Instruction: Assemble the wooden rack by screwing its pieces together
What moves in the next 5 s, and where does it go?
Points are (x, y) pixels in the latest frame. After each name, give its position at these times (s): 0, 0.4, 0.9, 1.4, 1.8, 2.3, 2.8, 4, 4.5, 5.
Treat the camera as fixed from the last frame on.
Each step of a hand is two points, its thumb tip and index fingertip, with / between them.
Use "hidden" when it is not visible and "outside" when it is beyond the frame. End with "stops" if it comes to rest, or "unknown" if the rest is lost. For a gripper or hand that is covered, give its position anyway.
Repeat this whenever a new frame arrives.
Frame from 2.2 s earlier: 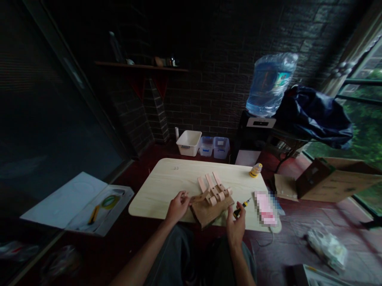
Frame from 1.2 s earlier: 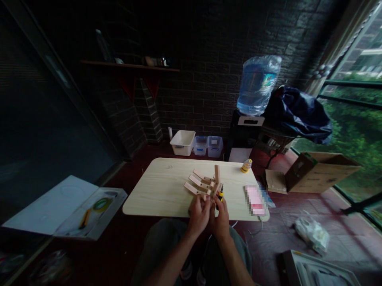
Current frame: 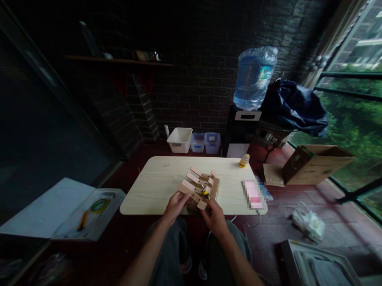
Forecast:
yellow and black screwdriver: (205, 192) (221, 191) (220, 194) (215, 194) (216, 193) (219, 189) stops
left hand: (190, 194)/(190, 192) (190, 194)/(188, 193) (190, 197)/(189, 195) (192, 198)/(191, 197) (193, 200)/(192, 199) (195, 202)/(195, 199) (193, 200)/(194, 199) (193, 198)/(194, 199) (193, 198)/(194, 198) (193, 205)/(193, 198)
right hand: (203, 210)/(201, 201) (216, 200)/(215, 195) (216, 203)/(212, 199) (211, 204)/(208, 199) (213, 204)/(210, 199) (216, 197)/(213, 194) (214, 196)/(213, 193) (214, 195)/(212, 196) (215, 195)/(213, 195) (217, 195)/(214, 196)

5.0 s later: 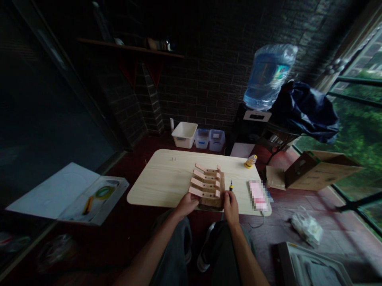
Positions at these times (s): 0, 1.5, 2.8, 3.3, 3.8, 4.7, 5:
small metal screw: (172, 159) (173, 155) (212, 214) (209, 214) (202, 193) hidden hidden
left hand: (201, 201)/(201, 194) (173, 156)/(173, 156) (212, 214)/(211, 212) (210, 217)/(211, 216) (202, 196)/(204, 191) (211, 194)/(213, 193) (211, 193)/(213, 193)
right hand: (227, 193)/(223, 194) (232, 187)/(230, 186) (215, 217)/(211, 212) (213, 217)/(210, 213) (223, 209)/(220, 204) (219, 201)/(221, 193) (220, 200)/(221, 193)

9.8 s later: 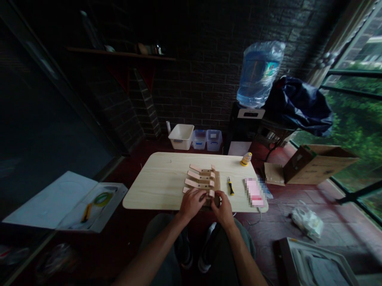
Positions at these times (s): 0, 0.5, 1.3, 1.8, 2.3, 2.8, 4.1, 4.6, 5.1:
yellow and black screwdriver: (230, 187) (230, 187) (230, 187) (230, 187) (230, 187) (230, 185) (210, 189) stops
right hand: (214, 202)/(214, 193) (213, 200)/(214, 193) (213, 201)/(214, 192) (213, 201)/(214, 192) (223, 196)/(224, 190) (231, 188)/(232, 188) (208, 189)/(204, 182) stops

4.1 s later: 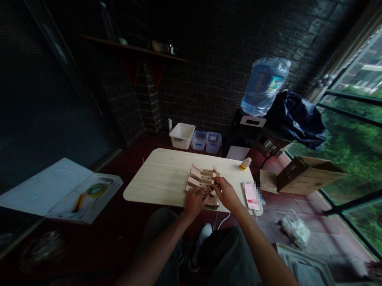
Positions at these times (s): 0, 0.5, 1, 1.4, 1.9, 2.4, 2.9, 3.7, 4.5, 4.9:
yellow and black screwdriver: (216, 187) (214, 187) (214, 185) (212, 184) (217, 185) (224, 190) (220, 190) (216, 188) (230, 207) (228, 208)
left hand: (206, 196)/(207, 193) (205, 195)/(206, 193) (205, 195)/(206, 191) (205, 195)/(206, 193) (205, 195)/(206, 193) (206, 195)/(206, 195) (206, 195)/(206, 194) (205, 196)/(207, 193) (210, 197)/(211, 194) (215, 197)/(215, 196)
right hand: (214, 186)/(211, 180) (213, 186)/(210, 180) (214, 184)/(211, 179) (212, 184)/(208, 178) (216, 184)/(214, 180) (226, 191)/(219, 190) (214, 192)/(213, 192) (214, 190)/(212, 189) (222, 202)/(219, 202) (218, 202)/(214, 200)

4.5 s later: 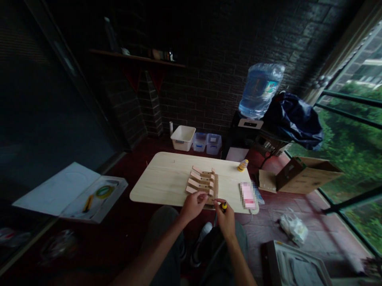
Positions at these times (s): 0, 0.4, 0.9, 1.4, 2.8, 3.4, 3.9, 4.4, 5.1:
yellow and black screwdriver: (223, 206) (220, 207) (220, 210) (213, 212) (215, 219) (229, 210) stops
small metal screw: (208, 196) (210, 197) (210, 197) (208, 201) (210, 210) hidden hidden hidden hidden
left hand: (207, 197)/(208, 195) (209, 198)/(210, 197) (209, 198)/(210, 193) (208, 203)/(206, 198) (209, 213)/(210, 210) (205, 200)/(206, 195) (203, 194)/(208, 190) (204, 197)/(209, 191) (204, 197)/(208, 192)
right hand: (217, 202)/(215, 202) (212, 202)/(209, 200) (217, 211)/(212, 201) (211, 215)/(207, 208) (210, 222)/(207, 212) (233, 215)/(226, 217) stops

